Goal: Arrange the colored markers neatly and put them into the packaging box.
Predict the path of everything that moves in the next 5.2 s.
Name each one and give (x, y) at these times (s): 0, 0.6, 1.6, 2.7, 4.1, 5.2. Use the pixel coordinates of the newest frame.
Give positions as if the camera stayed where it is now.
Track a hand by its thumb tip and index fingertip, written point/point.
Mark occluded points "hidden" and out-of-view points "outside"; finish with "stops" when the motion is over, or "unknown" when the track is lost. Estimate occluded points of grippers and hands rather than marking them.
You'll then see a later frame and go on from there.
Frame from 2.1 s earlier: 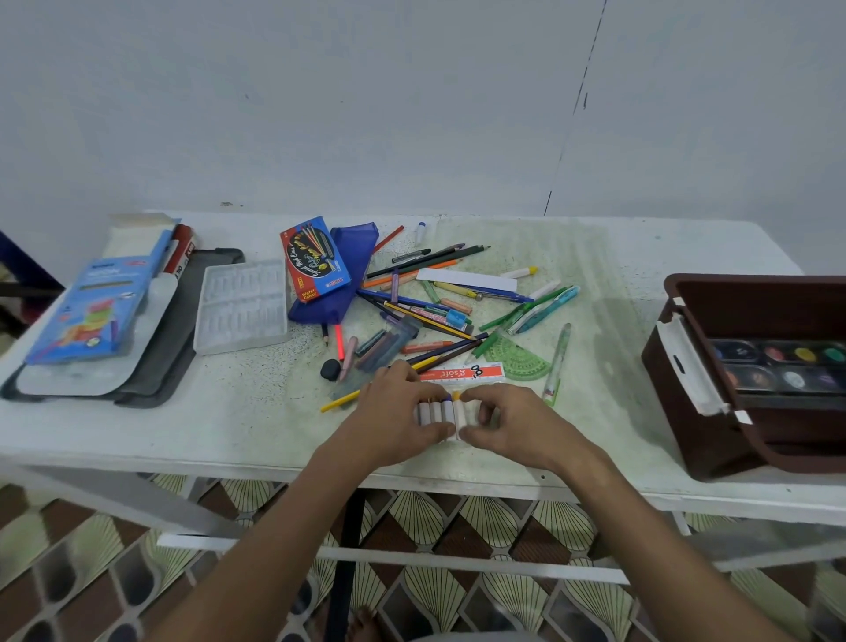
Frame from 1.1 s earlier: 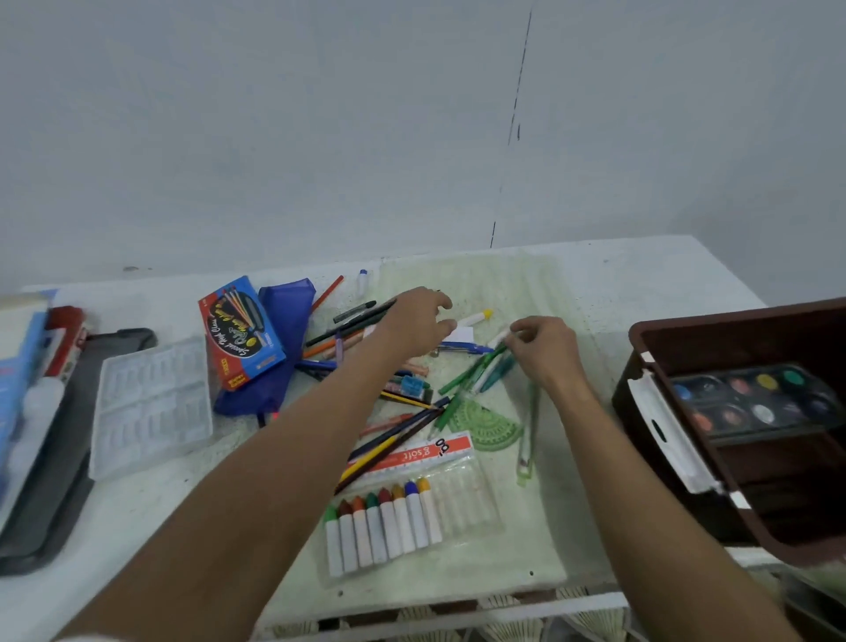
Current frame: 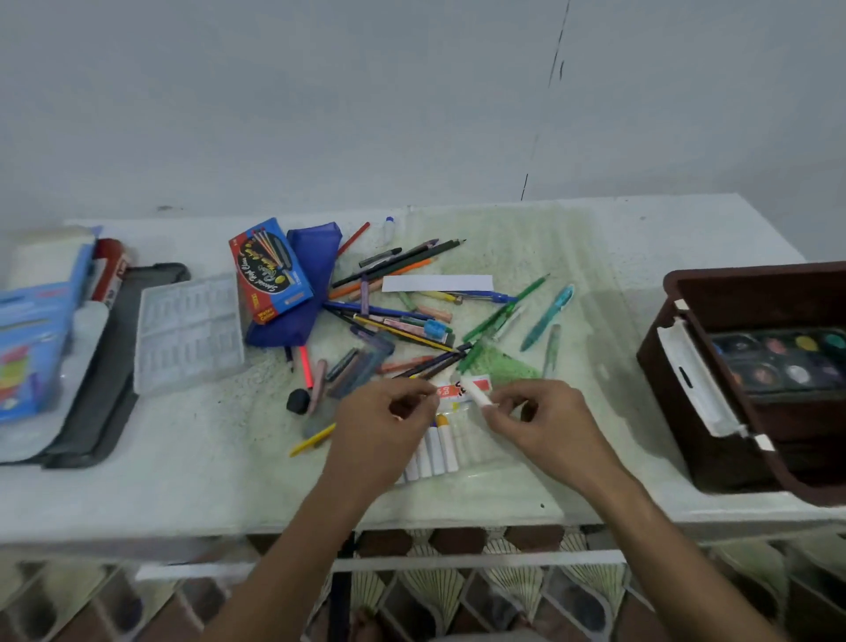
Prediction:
white-capped white marker: (476, 393) (471, 432) stops
blue and red water colour box: (270, 270) (270, 270) (270, 270) (270, 270) (252, 243) (213, 264)
blue mesh pencil case: (304, 285) (304, 285) (304, 285) (304, 285) (308, 298) (261, 290)
left hand: (433, 396)/(438, 391) (474, 441)/(458, 434) (476, 442)/(467, 415) (464, 440)/(463, 424) (335, 252)/(320, 221) (279, 289)/(284, 240)
right hand: (485, 407)/(487, 404) (473, 437)/(466, 419) (476, 444)/(465, 420) (475, 446)/(466, 420) (398, 260)/(393, 248) (416, 261)/(402, 233)

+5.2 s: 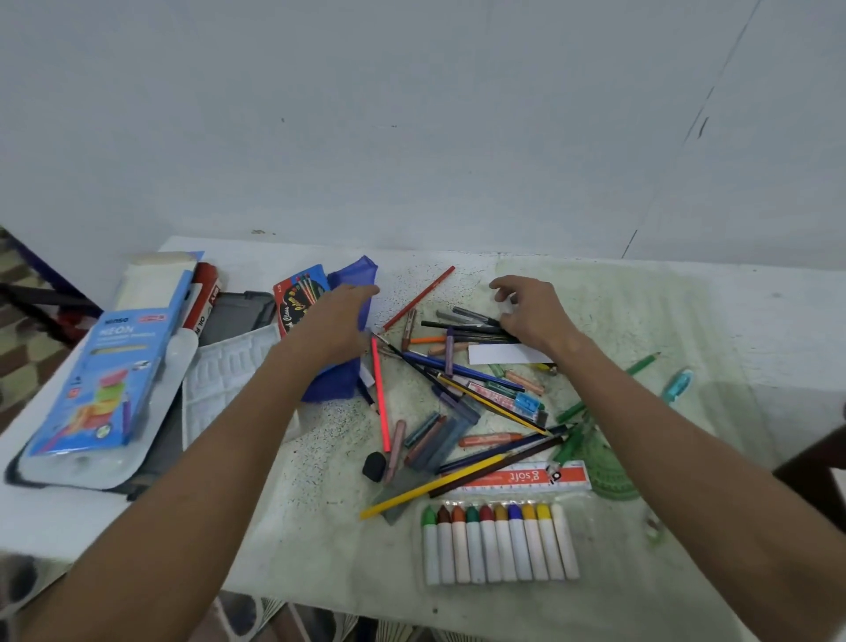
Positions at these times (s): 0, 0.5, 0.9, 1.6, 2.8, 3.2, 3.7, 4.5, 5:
blue-capped white marker: hidden (477, 317) (473, 308) (591, 545) (600, 552) (591, 557) hidden hidden (603, 571)
blue and red water colour box: (301, 300) (301, 328) (301, 328) (301, 328) (301, 328) (301, 328) (303, 328) (379, 315) (523, 441)
left hand: (364, 335)/(374, 284) (352, 379)/(387, 347) (377, 370)/(385, 314) (526, 549)/(525, 489) (600, 563)/(596, 504) (582, 556)/(583, 489) (289, 385)/(253, 341) (345, 363)/(317, 333) (492, 438)/(495, 384)
right hand: (506, 318)/(494, 286) (496, 316)/(498, 281) (485, 314)/(486, 281) (599, 551)/(599, 513) (605, 558)/(591, 523) (604, 549)/(584, 507) (355, 397)/(361, 353) (384, 384)/(408, 344) (556, 553)/(570, 372)

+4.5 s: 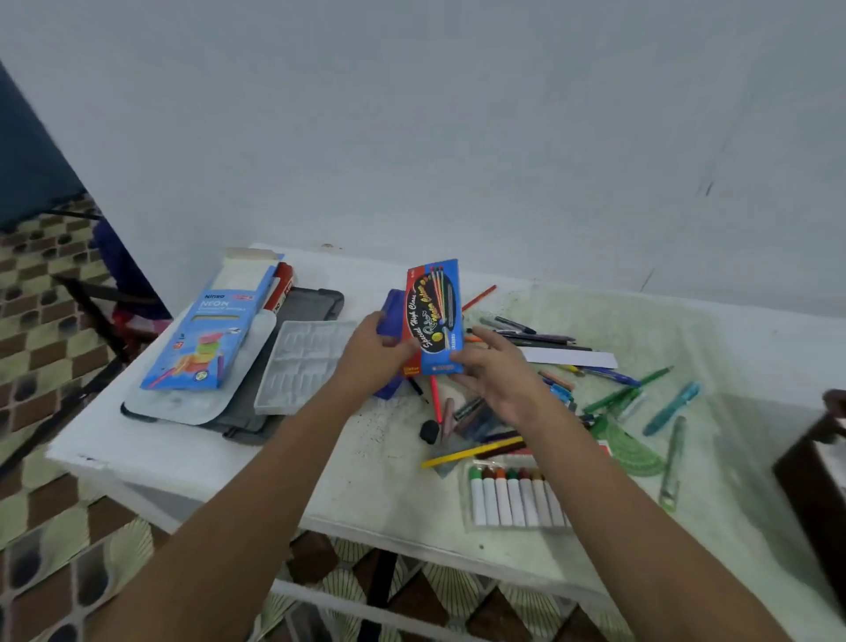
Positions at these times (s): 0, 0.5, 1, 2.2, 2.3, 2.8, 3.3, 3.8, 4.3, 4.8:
yellow-capped white marker: (543, 502) (543, 502) (543, 502) (494, 452) (488, 450) (480, 443) (478, 440) (485, 447) (498, 461) (499, 465)
white-capped white marker: (555, 504) (555, 504) (555, 504) (505, 452) (500, 450) (492, 439) (490, 437) (497, 445) (510, 460) (511, 467)
blue-capped white marker: hidden (631, 517) (631, 517) (540, 466) (534, 463) (524, 451) (522, 448) (529, 456) hidden hidden
clear tray of colored markers: (526, 499) (526, 499) (526, 499) (474, 452) (468, 450) (461, 445) (460, 443) (465, 451) (475, 461) (480, 462)
blue and red water colour box: (434, 318) (556, 431) (596, 450) (610, 469) (607, 464) (609, 475) (607, 469) (604, 466) (601, 472) (607, 479)
left hand: (420, 340)/(394, 317) (541, 402)/(543, 365) (525, 409)/(526, 416) (476, 500)/(464, 428) (467, 501)/(459, 429) (456, 499)/(446, 432) (458, 497)/(446, 428) (464, 502)/(456, 439) (462, 501)/(477, 438) (462, 500)/(482, 437)
right hand: (450, 359)/(466, 335) (594, 492)/(608, 350) (638, 528)/(635, 420) (653, 551)/(638, 449) (651, 548)/(637, 445) (639, 554)/(620, 448) (649, 550)/(627, 451) (643, 546)/(628, 449) (647, 551)/(621, 451) (660, 556)/(631, 449)

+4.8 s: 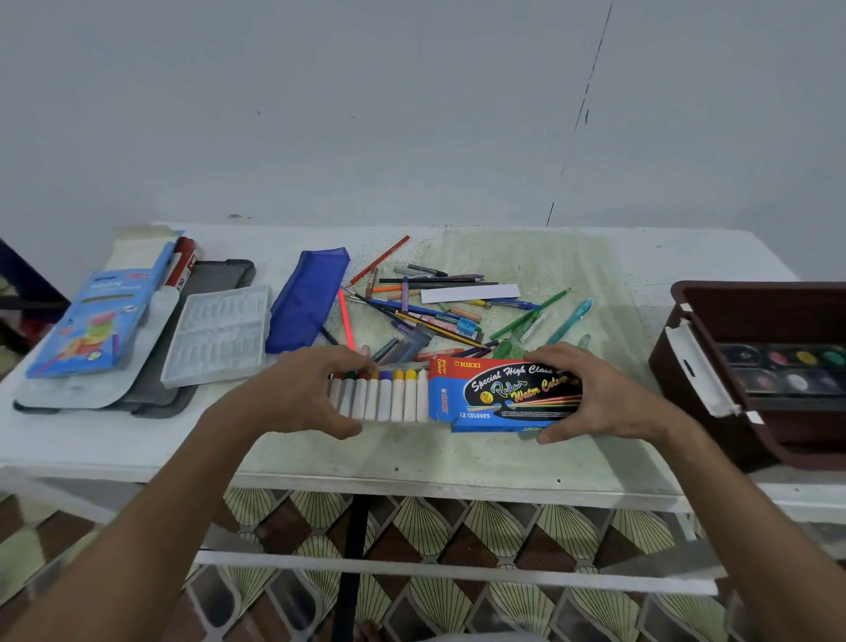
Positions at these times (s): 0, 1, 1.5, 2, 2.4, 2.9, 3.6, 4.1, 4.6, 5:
blue and red water colour box: (513, 394) (495, 393) (479, 389) (470, 385) (464, 377) (463, 378) (447, 373) (410, 357) (621, 290) outside
left hand: (365, 427)/(383, 370) (368, 412)/(367, 351) (388, 395)/(398, 348) (353, 354)/(377, 324) (389, 350)/(382, 344) (386, 354)/(389, 352) (400, 389)/(384, 325) (384, 398)/(376, 312) (571, 331)/(551, 236) (828, 378)/(808, 262)
right hand: (536, 440)/(519, 359) (510, 440)/(505, 366) (497, 436)/(493, 354) (477, 426)/(479, 346) (463, 422)/(472, 339) (462, 423)/(472, 341) (449, 417)/(459, 337) (407, 401)/(423, 315) (690, 355)/(687, 245) outside

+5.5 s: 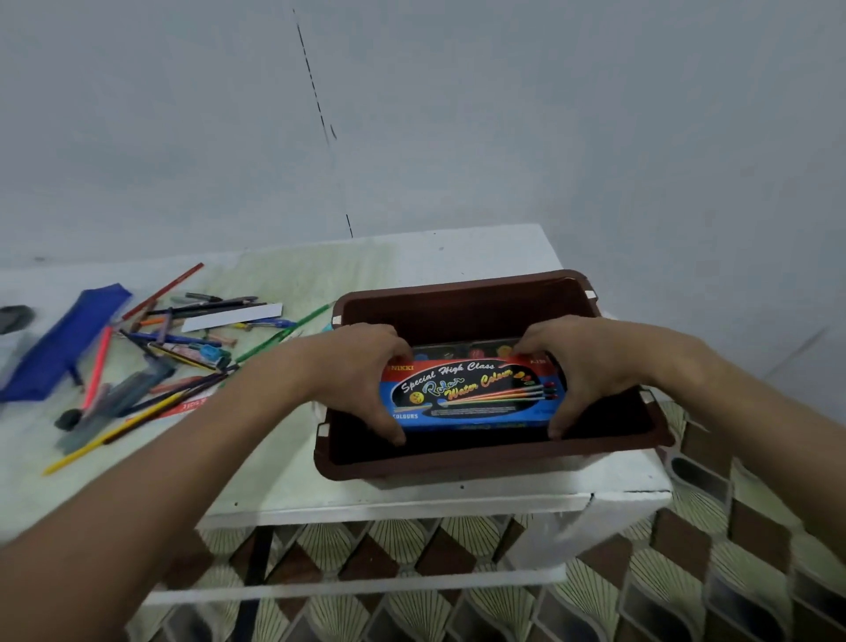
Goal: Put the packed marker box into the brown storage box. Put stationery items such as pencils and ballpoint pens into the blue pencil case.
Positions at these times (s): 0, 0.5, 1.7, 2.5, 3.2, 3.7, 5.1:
blue and red water colour box: (473, 392) (469, 425) hidden hidden hidden hidden (448, 410)
blue mesh pencil case: (63, 343) (63, 343) (63, 343) (63, 343) (53, 329) (66, 305) (289, 298)
left hand: (411, 437)/(415, 358) (426, 426)/(419, 379) outside outside outside (30, 303)/(0, 251) (201, 320)/(220, 285)
right hand: (541, 432)/(503, 352) (531, 431)/(500, 360) outside/(0, 322) (2, 369)/(39, 378) (25, 338)/(47, 347) (51, 305)/(53, 283) (284, 284)/(294, 243)

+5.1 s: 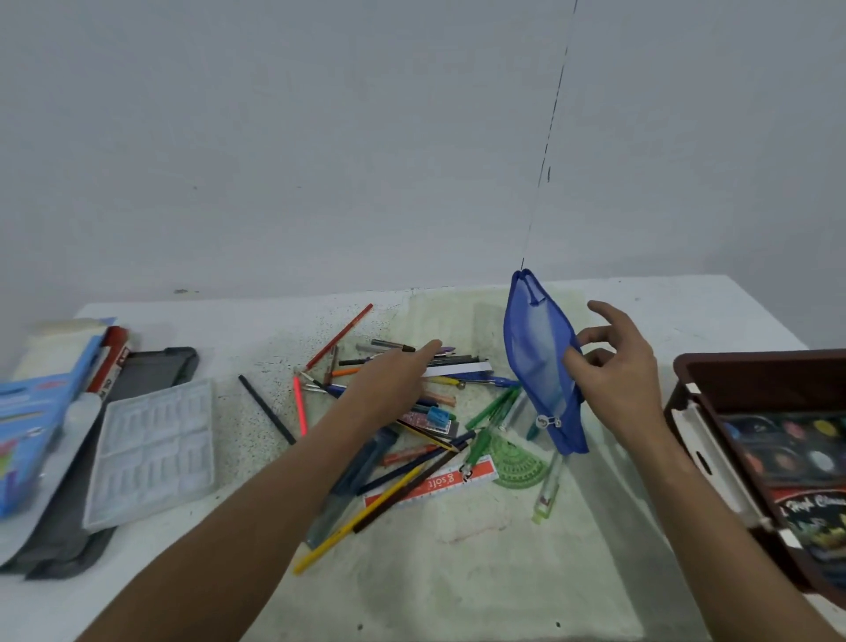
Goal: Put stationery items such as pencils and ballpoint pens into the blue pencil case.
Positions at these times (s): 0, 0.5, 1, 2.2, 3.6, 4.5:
blue mesh pencil case: (545, 360) (516, 361) (515, 394) (499, 401) (494, 407) (451, 419)
red ruler with white back: (443, 369) (364, 326) (417, 364) (436, 397) (465, 380) (459, 398)
translucent gray set square: (352, 482) (352, 482) (352, 482) hidden (364, 455) (316, 467)
left hand: (414, 376)/(436, 337) (340, 344)/(341, 297) (408, 378)/(408, 374) (465, 407)/(438, 398) (362, 476)/(358, 412) (310, 502)/(289, 419)
right hand: (569, 349)/(585, 303) (536, 347)/(549, 300) (525, 367)/(530, 340) (521, 384)/(543, 346) (525, 393)/(538, 359) (457, 407)/(468, 362)

